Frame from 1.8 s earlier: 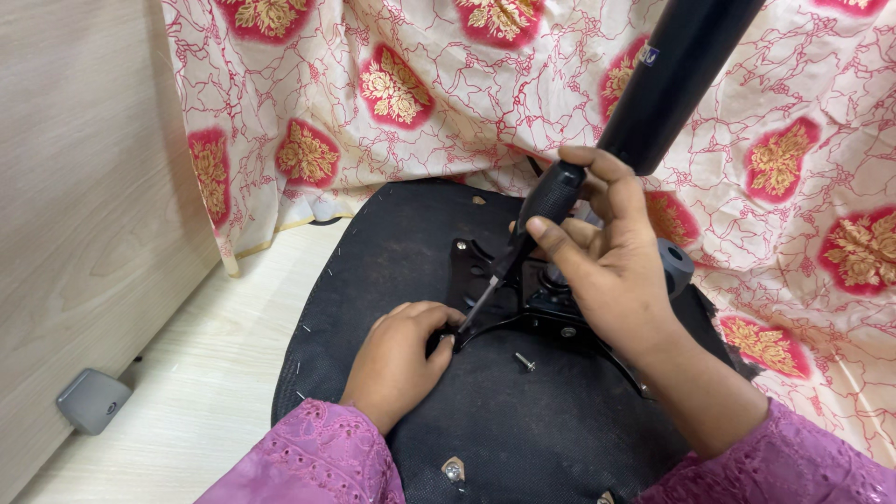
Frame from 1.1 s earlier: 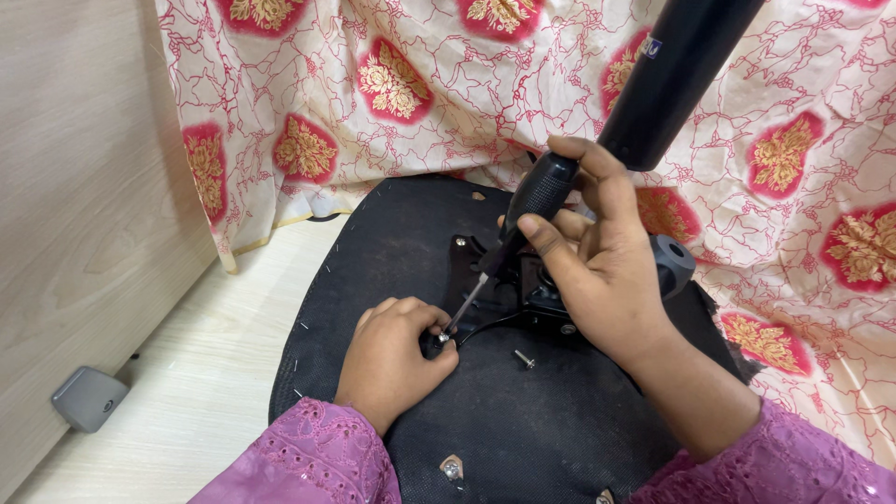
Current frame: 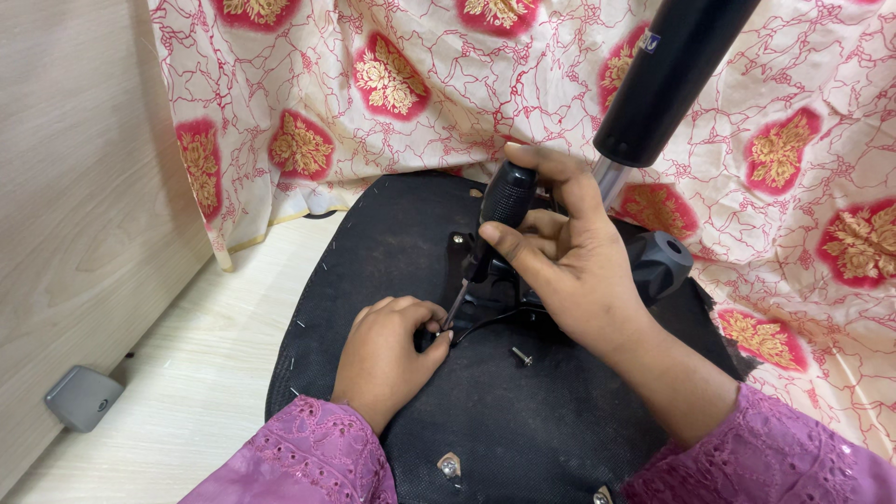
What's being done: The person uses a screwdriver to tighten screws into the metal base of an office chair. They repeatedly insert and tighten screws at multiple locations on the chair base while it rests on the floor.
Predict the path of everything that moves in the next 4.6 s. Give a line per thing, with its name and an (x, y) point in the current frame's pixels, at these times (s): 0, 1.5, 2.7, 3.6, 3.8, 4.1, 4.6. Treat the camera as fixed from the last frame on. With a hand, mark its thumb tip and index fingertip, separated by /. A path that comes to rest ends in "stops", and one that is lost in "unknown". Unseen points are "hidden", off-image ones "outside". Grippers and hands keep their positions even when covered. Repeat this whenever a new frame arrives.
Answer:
left hand: (445, 338)/(442, 327) (445, 338)/(449, 317) (456, 334)/(454, 316) (455, 336)/(456, 317) (456, 333)/(454, 316) (462, 323)/(450, 310) (446, 334)/(446, 320)
right hand: (493, 238)/(515, 159) (526, 185)/(517, 153) (524, 192)/(501, 145) (533, 191)/(508, 146) (531, 197)/(514, 151) (532, 189)/(523, 137) (510, 206)/(518, 164)

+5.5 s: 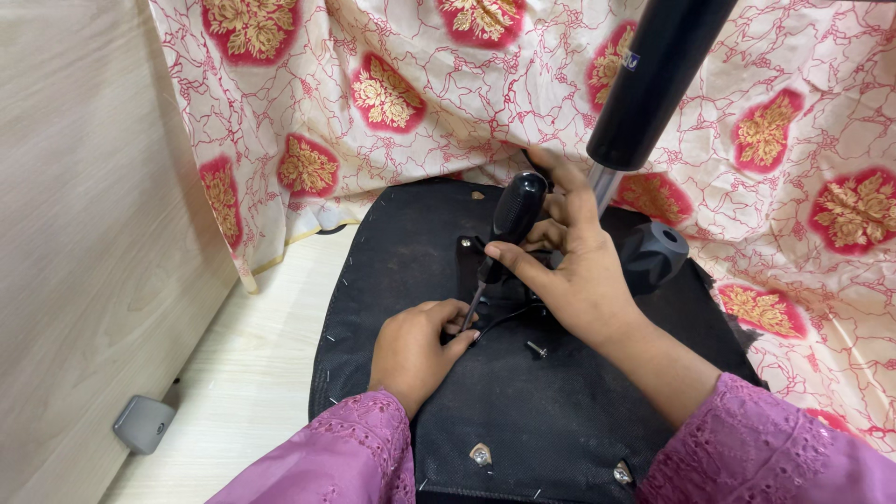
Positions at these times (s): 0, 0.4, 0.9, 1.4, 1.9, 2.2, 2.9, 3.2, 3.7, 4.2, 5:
right hand: (496, 255)/(542, 150) (517, 246)/(557, 158) (486, 289)/(482, 272) (483, 258)/(489, 222) (483, 263)/(478, 222) (467, 271)/(489, 246) (485, 262)/(487, 239) (484, 276)/(484, 217) (484, 251)/(502, 219) (494, 258)/(494, 173) (522, 191)/(510, 170)

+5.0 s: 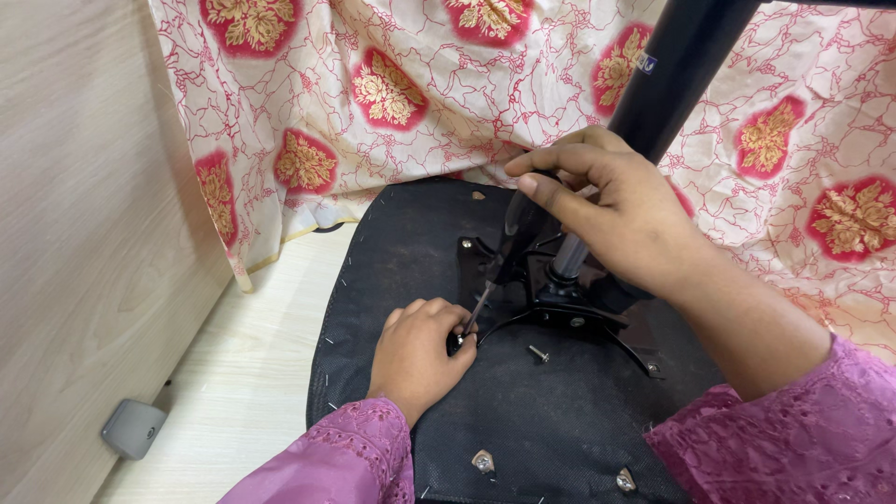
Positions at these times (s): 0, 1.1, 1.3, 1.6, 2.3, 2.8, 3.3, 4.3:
right hand: (533, 190)/(519, 168) (531, 197)/(519, 175) (538, 200)/(520, 169) (534, 199)/(497, 171) (549, 204)/(501, 179) (527, 211)/(511, 163) (530, 195)/(513, 155) (538, 198)/(520, 157)

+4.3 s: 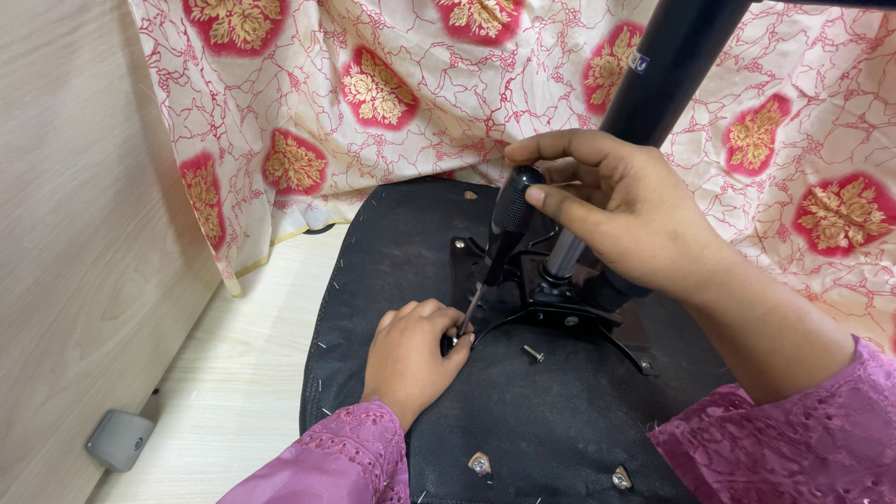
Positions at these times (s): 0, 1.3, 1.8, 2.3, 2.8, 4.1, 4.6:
right hand: (532, 199)/(514, 158) (537, 205)/(504, 166) (540, 194)/(513, 165) (539, 202)/(519, 165) (537, 202)/(508, 170) (526, 203)/(522, 175) (543, 202)/(506, 176)

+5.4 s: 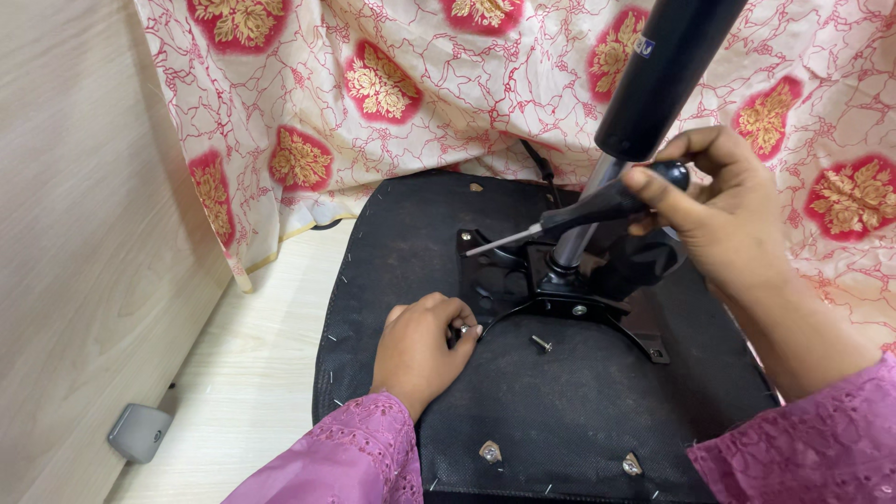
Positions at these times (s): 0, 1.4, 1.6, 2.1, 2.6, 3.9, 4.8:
black-handled screwdriver: (577, 214) (645, 296) (652, 295) (621, 313) (609, 321) (626, 356) (626, 356)
left hand: (475, 332)/(469, 331) (478, 333)/(468, 333) (473, 332)/(475, 322) (471, 338)/(480, 323) (472, 336)/(479, 323) (471, 343)/(474, 299) (477, 338)/(470, 321)
right hand: (638, 175)/(661, 160) (651, 299)/(652, 279) (638, 303)/(650, 286) (609, 360)/(627, 297) (592, 339)/(587, 295) (473, 333)/(485, 324) (488, 336)/(485, 324)

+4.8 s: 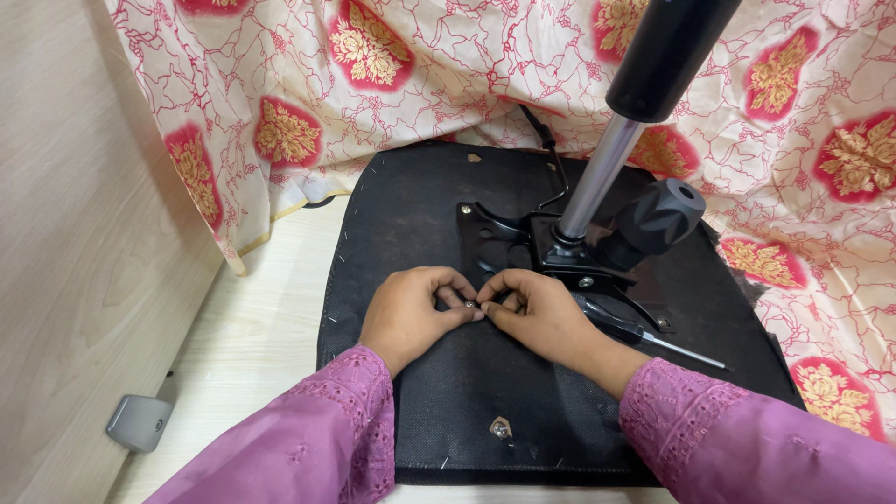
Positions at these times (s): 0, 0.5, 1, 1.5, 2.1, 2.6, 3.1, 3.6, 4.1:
silver screw: hidden hidden (572, 334) (592, 358) stops
right hand: (486, 313)/(483, 301) (484, 306)/(479, 299) (493, 334)/(474, 296) (492, 337)/(483, 293) (497, 338)/(477, 301) (492, 337)/(476, 301) (485, 343)/(473, 299) (480, 349)/(477, 295) (493, 339)/(478, 301)

